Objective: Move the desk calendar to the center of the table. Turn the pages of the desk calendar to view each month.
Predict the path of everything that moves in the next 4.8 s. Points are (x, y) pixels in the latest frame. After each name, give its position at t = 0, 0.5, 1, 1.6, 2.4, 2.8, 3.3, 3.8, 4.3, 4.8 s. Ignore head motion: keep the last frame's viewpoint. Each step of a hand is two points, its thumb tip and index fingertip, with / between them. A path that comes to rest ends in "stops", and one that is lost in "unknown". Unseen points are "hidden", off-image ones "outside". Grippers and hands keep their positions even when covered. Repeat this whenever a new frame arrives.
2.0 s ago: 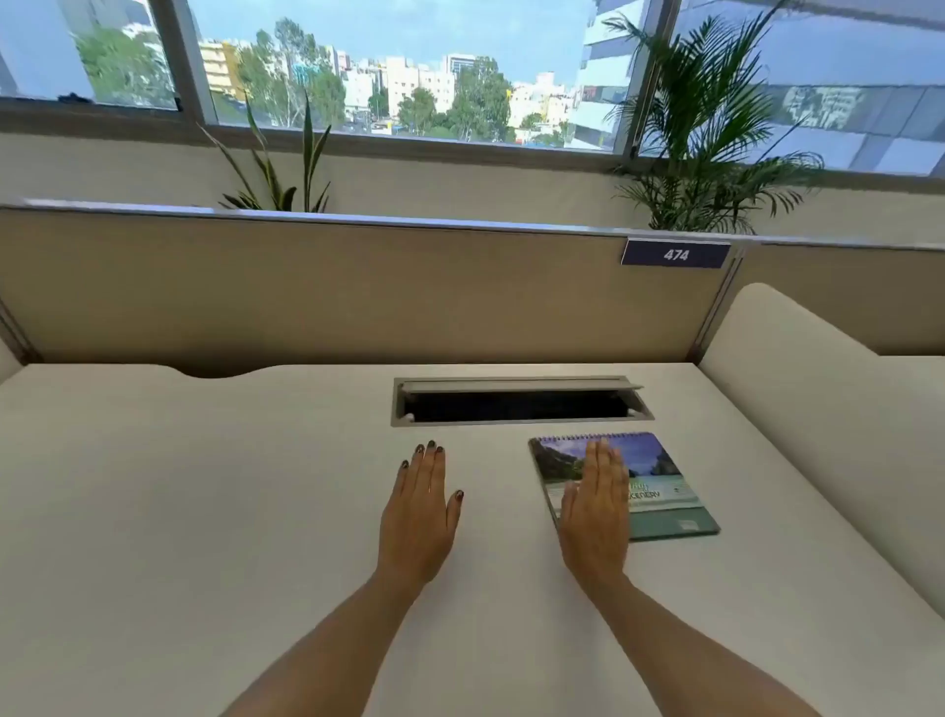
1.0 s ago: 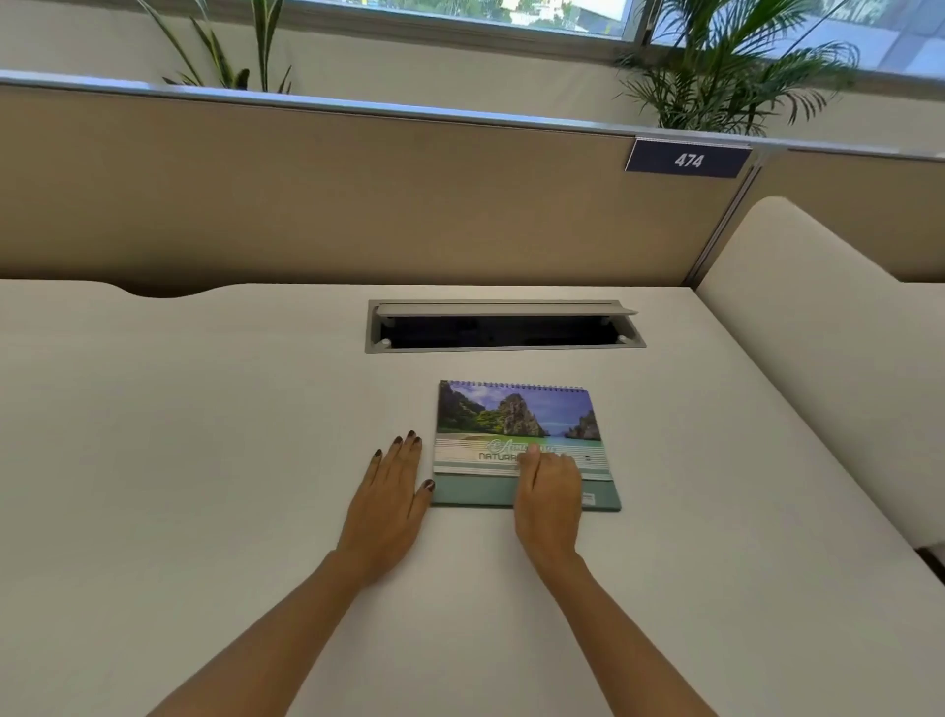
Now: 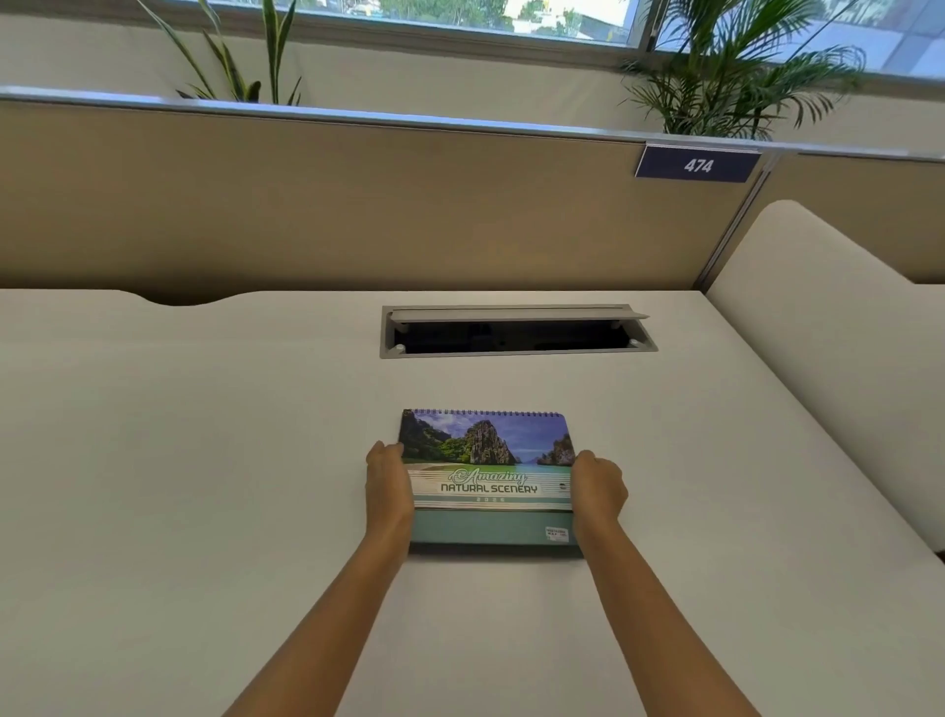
spiral-bound desk calendar: (487, 476) (431, 452) (386, 437) (385, 433) (384, 441) (385, 448) (383, 450) (371, 430) (373, 436) (388, 433)
left hand: (392, 451)/(408, 460) (315, 426)/(350, 412) (266, 432)/(288, 405) (265, 430)/(290, 401) (257, 425)/(292, 403) (239, 424)/(297, 406) stops
right hand: (590, 458)/(573, 476) (540, 421)/(539, 429) (507, 427)/(501, 423) (502, 443)/(511, 436) (496, 468)/(506, 468) (543, 446)/(491, 463) (513, 401)/(488, 409) (454, 367)/(455, 327) (451, 366)/(447, 355) (505, 434)/(534, 411)

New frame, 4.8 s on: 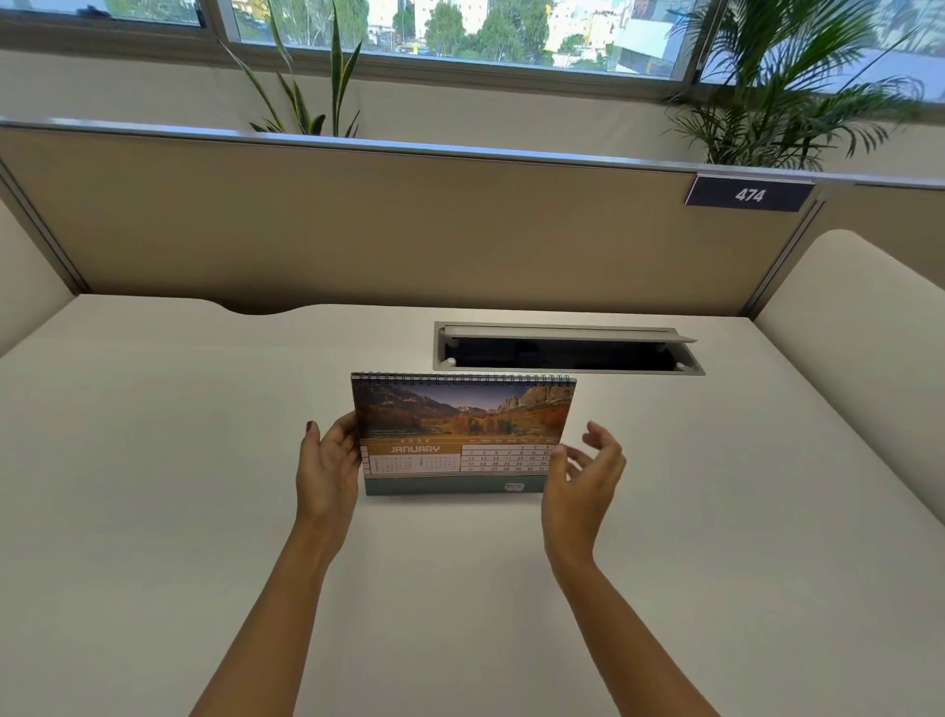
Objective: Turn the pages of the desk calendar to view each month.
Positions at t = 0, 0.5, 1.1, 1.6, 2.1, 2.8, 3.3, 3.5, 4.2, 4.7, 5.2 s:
spiral-bound desk calendar: (459, 435) (460, 435) (463, 437) (467, 450) (460, 425) (456, 437) (461, 437) (461, 437) (464, 440) (468, 454) (461, 426)
left hand: (319, 420)/(368, 409) (319, 422)/(368, 410) (318, 422)/(371, 413) (322, 424)/(376, 420) (316, 423)/(371, 416) (318, 424)/(374, 417) (320, 424)/(374, 415) (324, 426)/(373, 416) (326, 429)/(375, 420) (340, 434)/(365, 431) (324, 426)/(371, 416)
right hand: (561, 445)/(589, 424) (541, 463)/(565, 447) (551, 469)/(565, 468) (593, 454)/(550, 464) (541, 374)/(537, 341) (510, 393)/(516, 362) (543, 465)/(570, 442) (543, 466)/(565, 446) (562, 467)/(569, 466) (590, 461)/(556, 464) (554, 376)/(552, 340)

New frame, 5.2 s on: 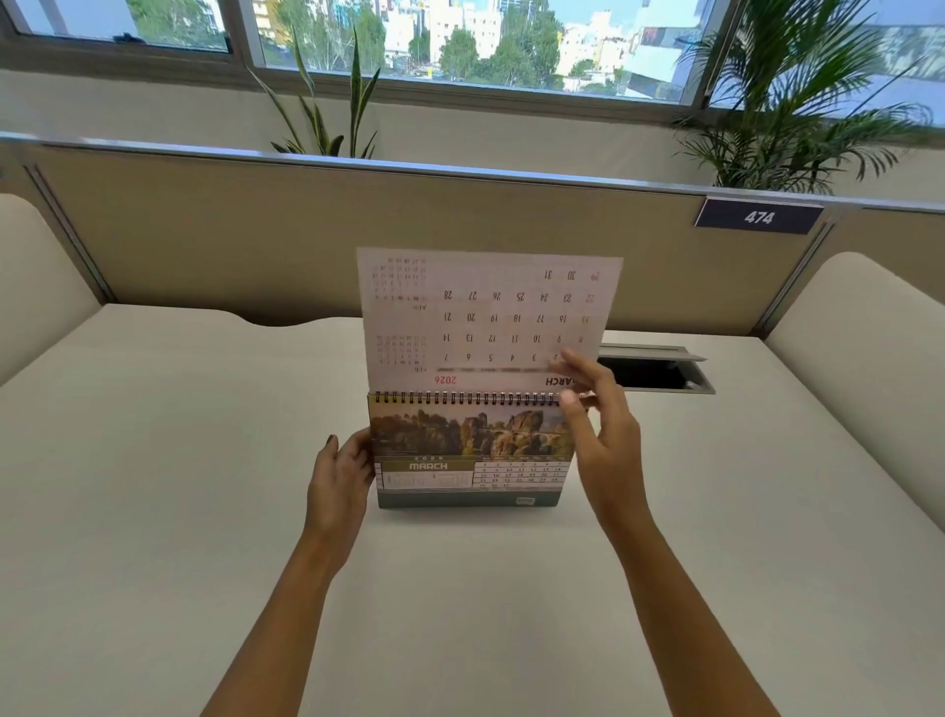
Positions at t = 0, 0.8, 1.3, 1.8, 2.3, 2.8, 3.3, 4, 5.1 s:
spiral-bound desk calendar: (474, 439) (471, 450) (473, 450) (474, 450) (474, 454) (475, 455) (483, 470) (472, 441) (475, 451)
left hand: (340, 436)/(385, 428) (339, 438)/(384, 428) (340, 437)/(383, 427) (340, 438)/(385, 427) (340, 438)/(387, 427) (342, 438)/(385, 425) (350, 445)/(367, 440) (341, 437)/(384, 427) (342, 438)/(387, 429)
right hand: (567, 391)/(564, 356) (549, 411)/(571, 382) (565, 480)/(589, 459) (567, 472)/(577, 462) (569, 475)/(575, 476) (584, 477)/(579, 485) (604, 463)/(570, 470) (542, 416)/(545, 384) (561, 475)/(576, 469)

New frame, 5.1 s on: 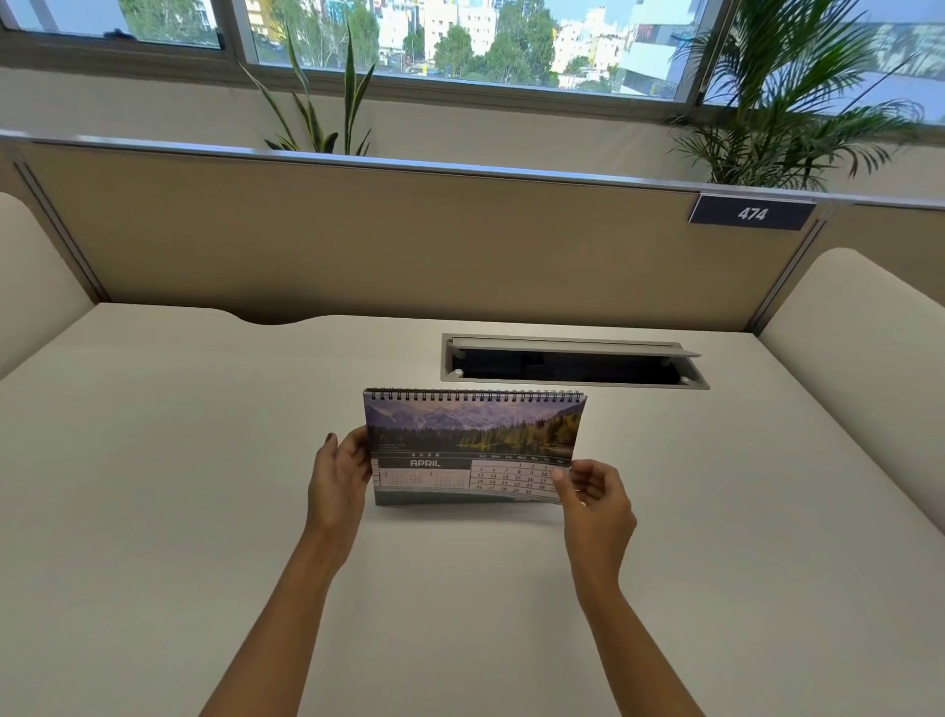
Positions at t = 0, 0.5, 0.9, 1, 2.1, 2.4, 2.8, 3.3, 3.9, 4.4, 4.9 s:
right hand: (556, 470)/(572, 464) (570, 480)/(575, 477) (589, 474)/(549, 474) (578, 485)/(548, 477) (522, 408)/(522, 376) (558, 442)/(594, 415) (546, 477)/(571, 454) (565, 480)/(575, 476) (606, 480)/(564, 483) (582, 425)/(564, 415) (513, 420)/(525, 379)

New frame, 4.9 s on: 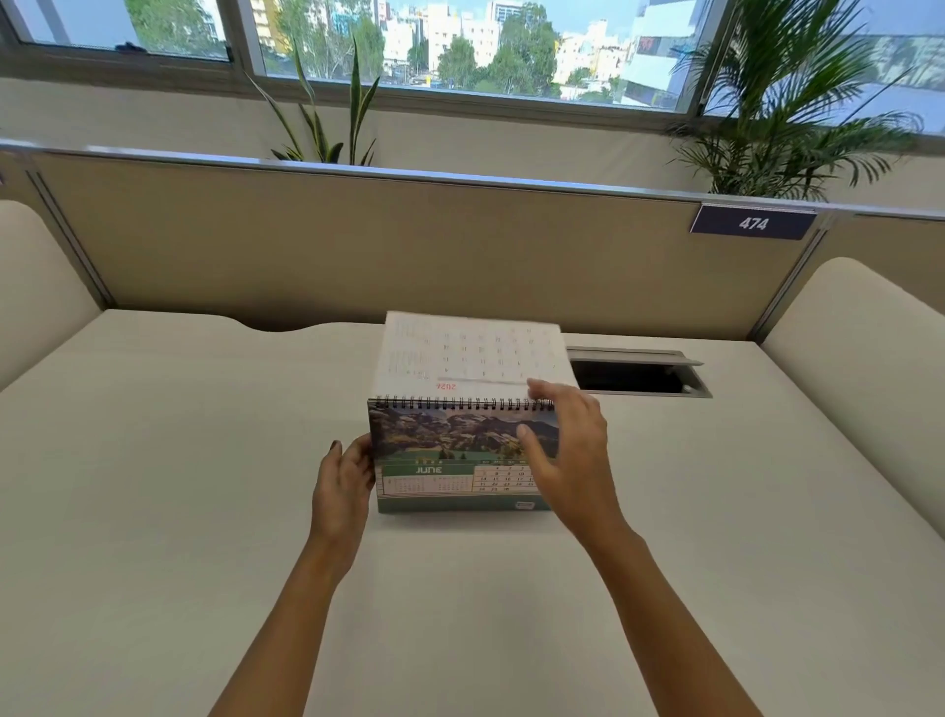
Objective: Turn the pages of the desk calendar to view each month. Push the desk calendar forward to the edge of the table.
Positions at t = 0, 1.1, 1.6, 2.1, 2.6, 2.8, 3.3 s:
spiral-bound desk calendar: (471, 446) (475, 455) (477, 459) (432, 416) (379, 339) (374, 326) (373, 329)
left hand: (342, 442)/(388, 433) (344, 443)/(388, 433) (352, 469)/(380, 459) (315, 429)/(344, 416) (280, 345)/(316, 346) (282, 332)/(316, 332) (288, 334)/(315, 331)
right hand: (516, 428)/(529, 387) (592, 451)/(561, 457) (582, 461)/(550, 464) (533, 418)/(503, 429) (464, 348)/(440, 357) (456, 334)/(434, 343) (450, 338)/(430, 345)

